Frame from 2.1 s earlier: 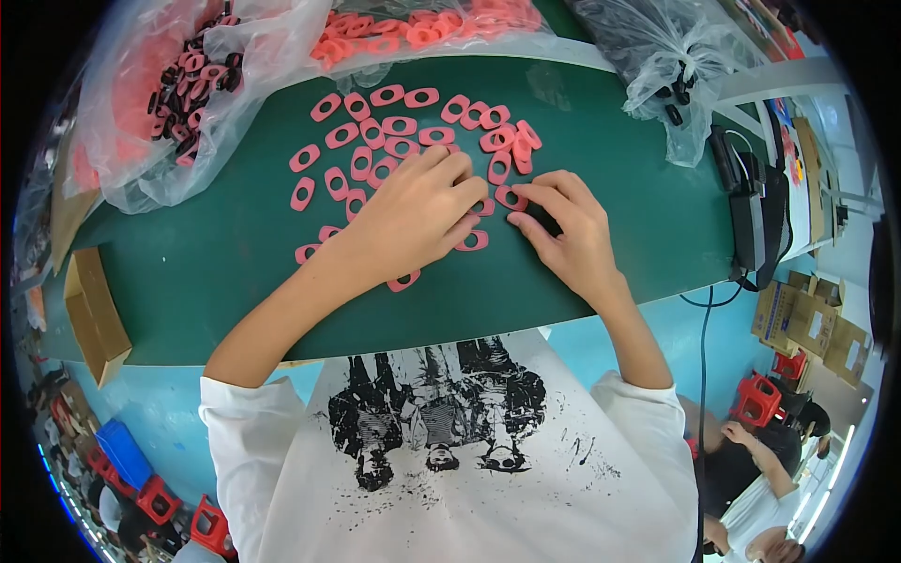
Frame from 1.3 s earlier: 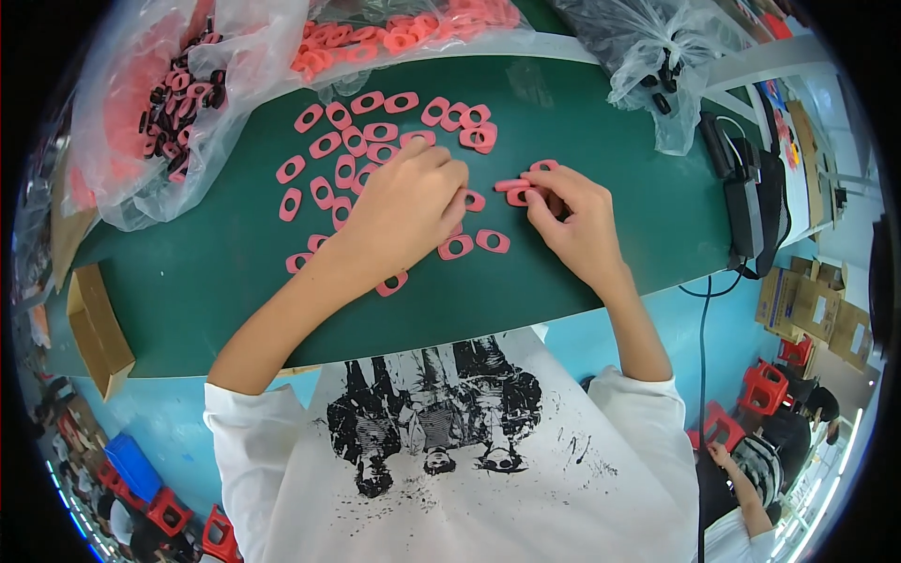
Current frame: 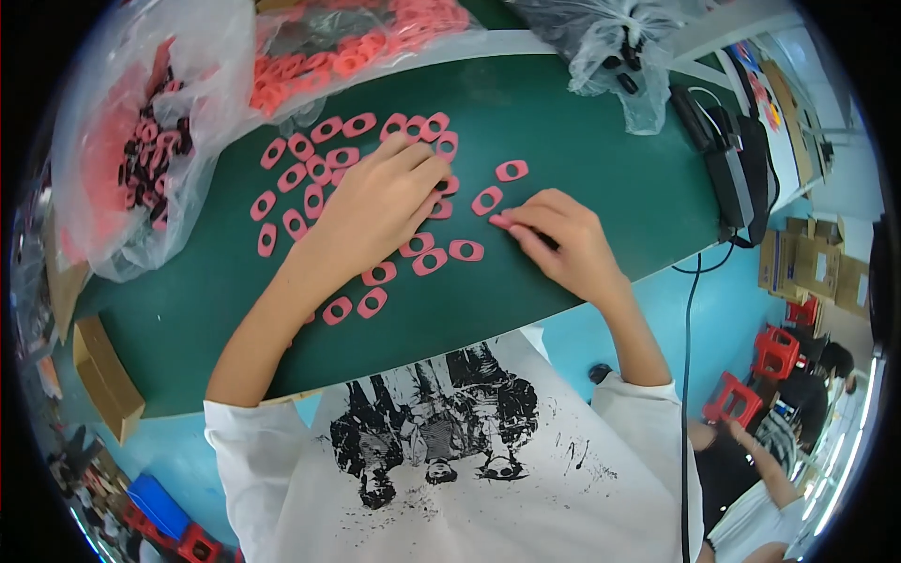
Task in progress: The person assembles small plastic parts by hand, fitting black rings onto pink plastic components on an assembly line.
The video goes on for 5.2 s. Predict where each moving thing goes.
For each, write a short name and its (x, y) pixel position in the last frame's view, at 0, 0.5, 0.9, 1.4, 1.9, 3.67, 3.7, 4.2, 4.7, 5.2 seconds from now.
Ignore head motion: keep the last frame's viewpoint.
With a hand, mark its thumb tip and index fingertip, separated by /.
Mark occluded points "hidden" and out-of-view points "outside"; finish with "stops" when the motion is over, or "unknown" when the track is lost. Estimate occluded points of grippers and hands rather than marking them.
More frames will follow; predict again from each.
clear bag of black rings: (598, 31) (598, 31) (598, 31) (598, 31) (598, 31) (598, 31) (598, 31) (598, 31) (598, 31) outside
left hand: (434, 194)/(435, 179) (421, 154)/(420, 139) (417, 121)/(436, 98) (388, 131)/(393, 113) (376, 96)/(376, 91) (391, 277)/(378, 198) (385, 278)/(374, 202) (344, 232)/(361, 190) (377, 241)/(376, 233) (575, 171)/(593, 147)
right hand: (519, 231)/(511, 216) (521, 182)/(516, 163) (506, 209)/(497, 191) (489, 158)/(485, 142) (458, 121)/(445, 93) (430, 250)/(439, 164) (423, 249)/(430, 164) (457, 224)/(460, 144) (524, 190)/(530, 137) (622, 66)/(615, 51)

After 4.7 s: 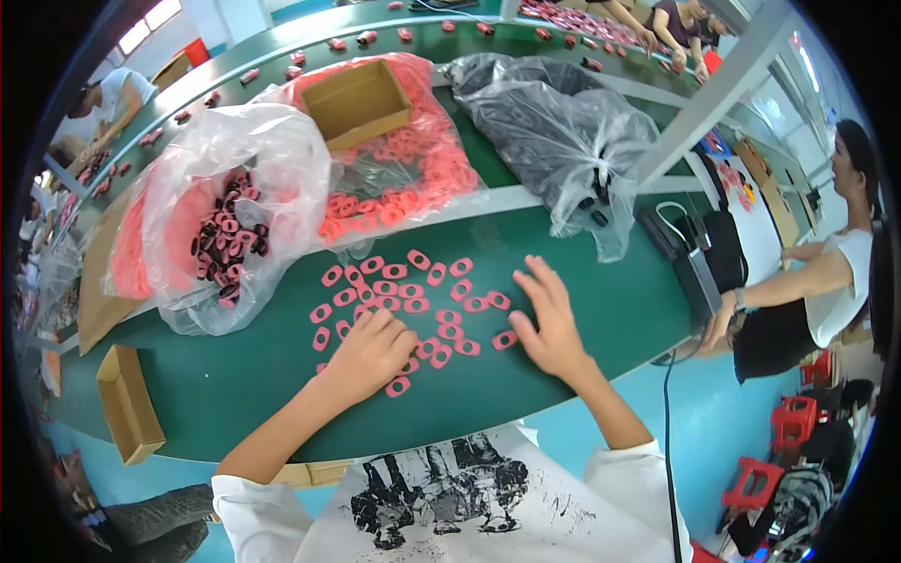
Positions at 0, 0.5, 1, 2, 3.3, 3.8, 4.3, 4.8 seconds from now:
clear bag of black rings: (549, 124) (561, 129) (532, 102) (567, 106) (559, 113) (563, 118) (582, 187) (582, 187)
left hand: (403, 352)/(403, 345) (553, 297)/(566, 276) (579, 172)/(574, 148) (583, 159)/(578, 153) (604, 221)/(613, 214) (549, 309)/(555, 297) (550, 306)/(557, 269) (543, 288)/(548, 269)
right hand: (515, 315)/(518, 274) (596, 199)/(591, 186) (577, 145)/(577, 148) (592, 153)/(591, 151) (565, 199)/(567, 188) (553, 178)/(564, 162) (565, 230)/(568, 224) (568, 254)/(564, 246)

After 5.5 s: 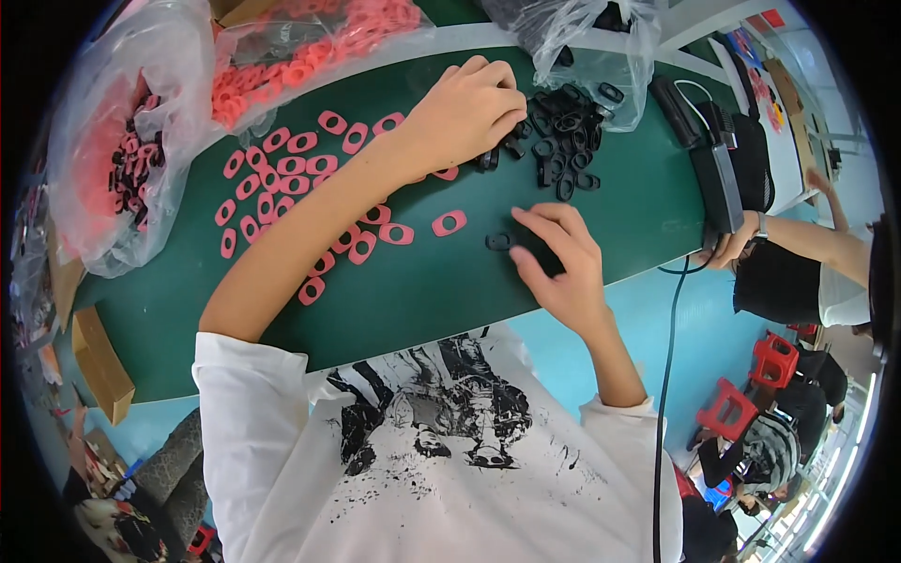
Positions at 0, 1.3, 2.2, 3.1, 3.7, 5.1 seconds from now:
black plastic ring: (498, 241) (503, 247) (459, 230) (459, 235) (467, 240) (467, 240)
black plastic ring: hidden hidden (384, 225) (423, 236) hidden (423, 245)
black plastic ring: hidden hidden (519, 164) (519, 164) (487, 176) (469, 183)
left hand: (520, 123)/(516, 117) (497, 176)/(513, 158) (356, 250)/(372, 231) (398, 259)/(405, 244) (408, 265)/(415, 251) (442, 130)/(447, 112)
right hand: (518, 253)/(517, 221) (515, 264)/(510, 232) (479, 239)/(464, 216) (475, 250)/(461, 223) (506, 175)/(507, 162) (474, 191)/(476, 176)

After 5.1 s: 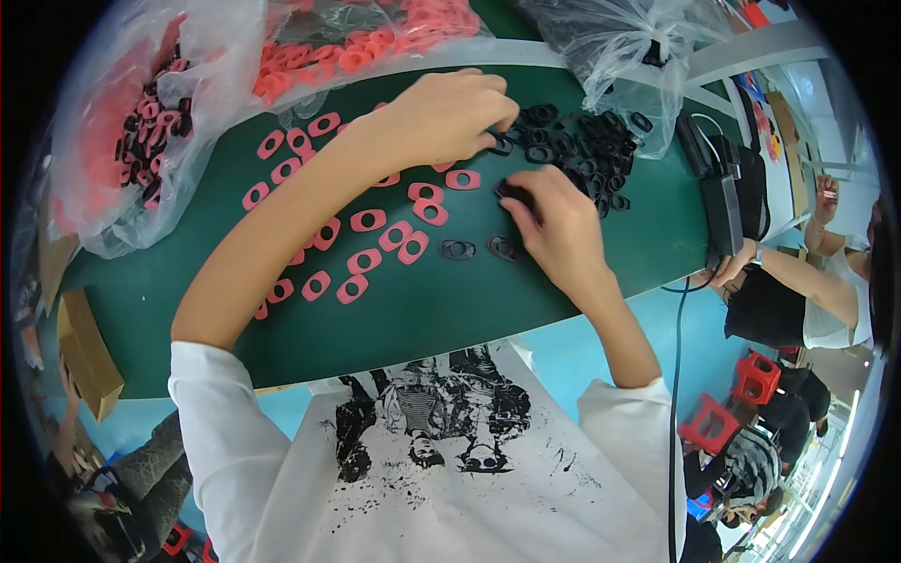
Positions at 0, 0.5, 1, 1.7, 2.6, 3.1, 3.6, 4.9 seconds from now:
black plastic ring: (498, 144) (472, 143) (476, 189) hidden hidden (476, 205) stops
black plastic ring: hidden hidden hidden hidden hidden hidden (552, 162) (446, 133)
black plastic ring: hidden hidden hidden hidden hidden hidden (506, 97) (371, 102)
left hand: (487, 139)/(494, 122) (461, 146)/(461, 135) (447, 197)/(460, 187) (454, 228)/(463, 214) (460, 232)/(478, 202) (486, 149)/(490, 129) (495, 103)/(504, 92) (380, 119)/(374, 88)
right hand: (511, 201)/(516, 187) (582, 191)/(587, 174) (539, 189)/(539, 173) (515, 166)/(501, 146) (523, 171)/(491, 150) (501, 178)/(496, 158) (553, 174)/(572, 169) (467, 140)/(460, 132)

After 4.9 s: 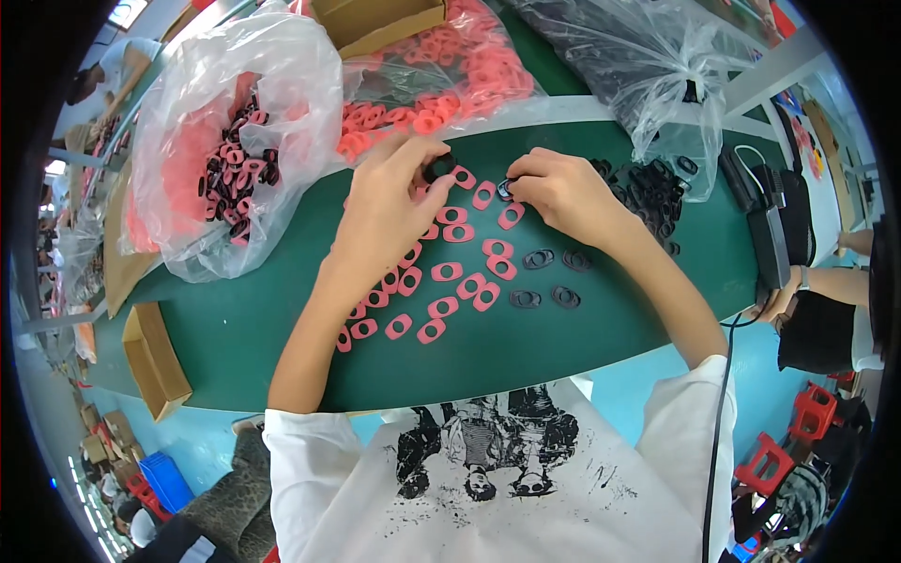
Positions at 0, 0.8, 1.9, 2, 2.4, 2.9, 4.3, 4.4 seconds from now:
black plastic ring: (439, 167) (490, 189) (495, 190) (494, 190) (495, 194) (490, 200) (484, 205) (484, 205)
black plastic ring: hidden hidden (556, 229) (556, 230) (538, 221) (505, 222) stops
left hand: (449, 183)/(441, 155) (482, 203)/(470, 197) (488, 200)/(473, 188) (486, 202)/(472, 188) (486, 205)/(478, 189) (482, 210)/(476, 195) (483, 226)/(477, 204) (481, 274)/(484, 258)
right hand: (526, 196)/(519, 190) (514, 200)/(514, 195) (560, 238)/(558, 221) (564, 238)/(561, 217) (553, 228)/(548, 218) (536, 226)/(519, 218) (569, 239)/(569, 219) (574, 238)/(565, 218)

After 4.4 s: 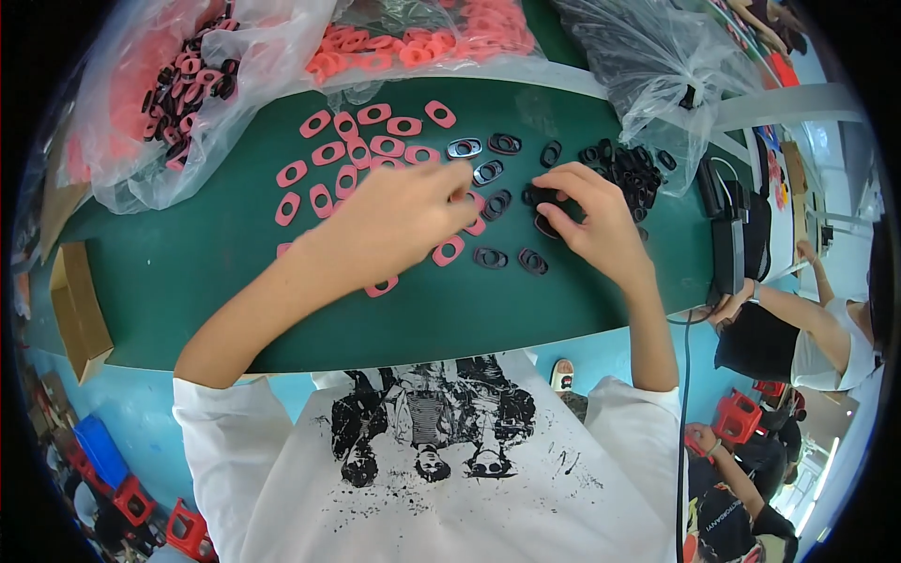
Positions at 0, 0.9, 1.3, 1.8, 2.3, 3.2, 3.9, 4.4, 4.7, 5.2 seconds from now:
black plastic ring: (539, 196) (465, 196) (477, 201) (466, 191) (468, 209) (470, 203) (465, 188) (465, 188) (465, 188) hidden
black plastic ring: (550, 153) (550, 153) (550, 153) (550, 157) (528, 171) (553, 166) (460, 222) (468, 223) stops
left hand: (444, 226)/(452, 208) (443, 236)/(447, 224) (455, 209)/(467, 189) (458, 204)/(460, 187) (454, 221)/(461, 200) (456, 210)/(461, 192) (430, 231)/(440, 213) (431, 236)/(458, 224) (428, 237)/(448, 226) (436, 232)/(459, 213)
right hand: (547, 204)/(542, 181) (479, 212)/(479, 197) (580, 187)/(580, 171) (557, 171)/(550, 144) (531, 187)/(526, 165) (543, 190)/(546, 159) (475, 240)/(473, 228) (592, 218)/(598, 210) (593, 225)/(602, 215) (560, 253)/(555, 220)

